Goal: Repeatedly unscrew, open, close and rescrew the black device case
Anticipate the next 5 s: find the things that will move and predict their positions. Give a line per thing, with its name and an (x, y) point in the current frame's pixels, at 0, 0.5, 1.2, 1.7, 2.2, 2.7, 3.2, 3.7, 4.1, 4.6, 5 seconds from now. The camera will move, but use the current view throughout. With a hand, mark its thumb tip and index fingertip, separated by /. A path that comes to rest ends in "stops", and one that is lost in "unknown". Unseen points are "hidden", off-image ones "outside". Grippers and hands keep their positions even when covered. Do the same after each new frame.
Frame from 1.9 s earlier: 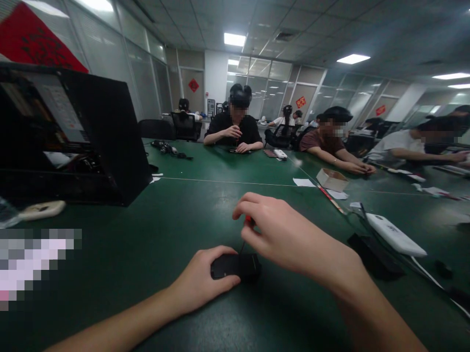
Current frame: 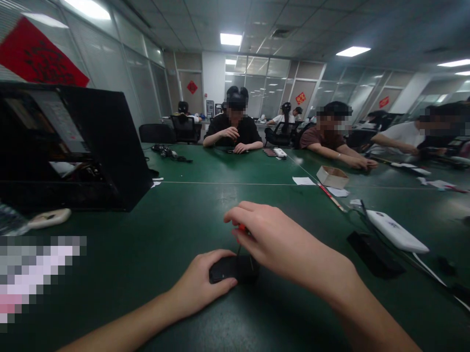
orange and black screwdriver: (242, 230) (240, 230) (235, 239) (234, 243) (235, 243) (233, 243) (232, 250) (233, 256) (234, 263) (231, 255) (228, 249)
black device case: (234, 272) (233, 271) (230, 272) (230, 275) (230, 274) (225, 275) (224, 275) (224, 275) (225, 275) (218, 274) (222, 273)
flat black case lid: (232, 267) (231, 268) (227, 268) (226, 271) (226, 270) (221, 272) (220, 271) (221, 270) (223, 271) (215, 270) (219, 269)
left hand: (235, 280)/(238, 258) (233, 281)/(237, 257) (236, 279)/(238, 263) (237, 281)/(238, 267) (235, 285)/(237, 268) (227, 286)/(238, 260) (226, 285)/(237, 262) (225, 284)/(237, 259) (225, 286)/(236, 260) (224, 286)/(234, 265) (223, 285)/(233, 266)
right hand: (239, 235)/(228, 229) (234, 236)/(225, 220) (231, 242)/(216, 235) (230, 245)/(219, 244) (224, 246)/(218, 244) (227, 245)/(218, 243) (229, 255)/(221, 253) (238, 253)/(222, 257) (240, 262)/(223, 267) (228, 264)/(227, 267) (207, 243)/(212, 243)

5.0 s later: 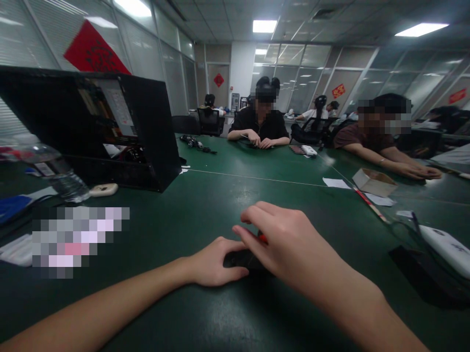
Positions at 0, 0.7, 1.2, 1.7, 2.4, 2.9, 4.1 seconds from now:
orange and black screwdriver: (261, 239) (268, 251) (277, 256) (293, 277) (301, 252) (306, 239) (310, 236)
black device case: (247, 262) (250, 269) (252, 270) (267, 303) (278, 292) (252, 255) (254, 255)
flat black case lid: (244, 258) (247, 264) (250, 265) (268, 297) (276, 283) (252, 248) (253, 248)
left hand: (248, 274)/(257, 258) (250, 282)/(261, 253) (251, 286)/(259, 251) (262, 351)/(274, 330) (277, 320)/(295, 263) (252, 259)/(254, 242) (252, 257)/(260, 241)
right hand: (241, 229)/(244, 230) (271, 248)/(268, 253) (285, 253)/(278, 259) (302, 273)/(291, 284) (299, 266)/(275, 267) (317, 240)/(300, 245) (319, 239)/(303, 242)

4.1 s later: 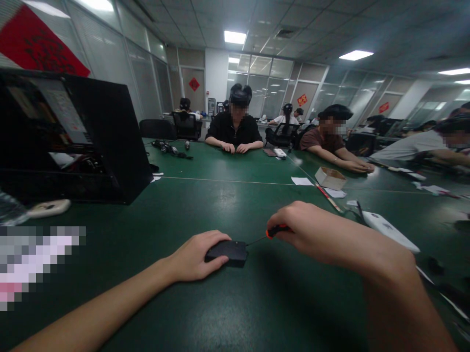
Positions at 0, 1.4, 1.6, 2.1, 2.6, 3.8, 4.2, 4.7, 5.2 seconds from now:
orange and black screwdriver: (274, 232) (263, 261) (268, 252) (254, 250) (259, 255) (246, 262) (248, 281) stops
black device case: (228, 257) (229, 260) (229, 260) (228, 258) (225, 260) (219, 260) (210, 269) (380, 284) (414, 308)
flat black case lid: (227, 250) (228, 251) (228, 248) (226, 247) (223, 246) (214, 230) (210, 227) (214, 230) (217, 253)
left hand: (226, 259)/(233, 242) (227, 258)/(231, 243) (225, 257)/(231, 243) (226, 256)/(232, 240) (226, 254)/(230, 241) (211, 216)/(213, 235) (212, 218)/(212, 230) (213, 223)/(217, 236) (231, 265)/(235, 254)
right hand: (281, 233)/(269, 238) (253, 243)/(261, 256) (260, 237)/(267, 248) (248, 250)/(247, 247) (242, 249)/(242, 237) (241, 245)/(235, 237) (208, 295)/(210, 256) (383, 299)/(378, 267) (322, 286)/(314, 253)

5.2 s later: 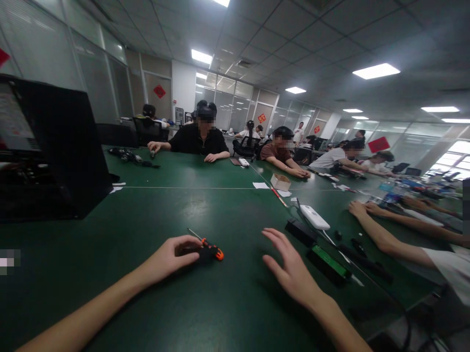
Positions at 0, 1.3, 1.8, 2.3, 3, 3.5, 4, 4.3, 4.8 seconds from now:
orange and black screwdriver: (211, 248) (211, 248) (211, 248) (211, 248) (173, 260) (170, 262) (171, 262) (169, 262) (164, 256)
flat black case lid: (188, 246) (212, 232) (211, 232) (292, 225) (322, 255) (319, 252) (322, 255) (329, 258) (331, 250)
right hand: (267, 254)/(263, 233) (216, 234)/(210, 232) (215, 235)/(209, 233) (295, 236)/(291, 224) (327, 266)/(323, 253) (314, 252)/(311, 244) (312, 248)/(308, 248) (315, 251)/(317, 255) (316, 247)/(321, 251)

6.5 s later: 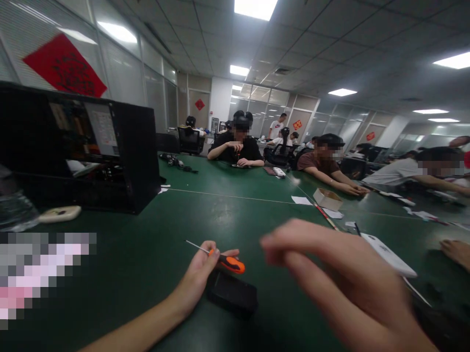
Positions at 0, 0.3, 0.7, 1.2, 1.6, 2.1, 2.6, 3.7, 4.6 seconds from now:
orange and black screwdriver: (224, 261) (221, 260) (224, 263) (267, 259) (259, 269) (248, 267) (248, 273) hidden hidden
black device case: (233, 292) (233, 292) (233, 292) (232, 295) (232, 294) (232, 296) (231, 293) (234, 288) (223, 294)
left hand: (222, 249)/(215, 253) (218, 249)/(214, 252) (223, 258)/(219, 261) (231, 313)/(238, 281) (233, 310)/(238, 283) (234, 310)/(238, 284) (235, 311)/(237, 287) (241, 302)/(240, 293) (234, 301)/(239, 289)
right hand: (256, 248)/(258, 221) (228, 269)/(226, 257) (228, 277)/(224, 265) (256, 259)/(259, 266) (257, 271)/(261, 277) (245, 275)/(236, 266) (243, 283)/(237, 285) (235, 280)/(230, 280) (237, 279)/(229, 282)

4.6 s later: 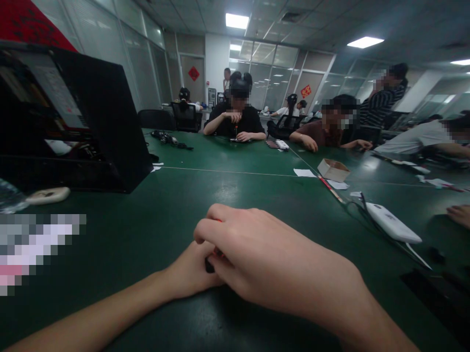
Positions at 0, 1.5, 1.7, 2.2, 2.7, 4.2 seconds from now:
orange and black screwdriver: hidden (244, 217) (244, 223) (241, 228) (245, 228) (255, 229)
black device case: (212, 264) (228, 267) stops
left hand: (227, 270)/(232, 259) (234, 277)/(239, 255) stops
right hand: (220, 252)/(211, 256) (232, 218)/(237, 222) (242, 227)/(225, 221) (240, 229)/(231, 230) (238, 233)/(231, 234) (256, 238)/(250, 241)

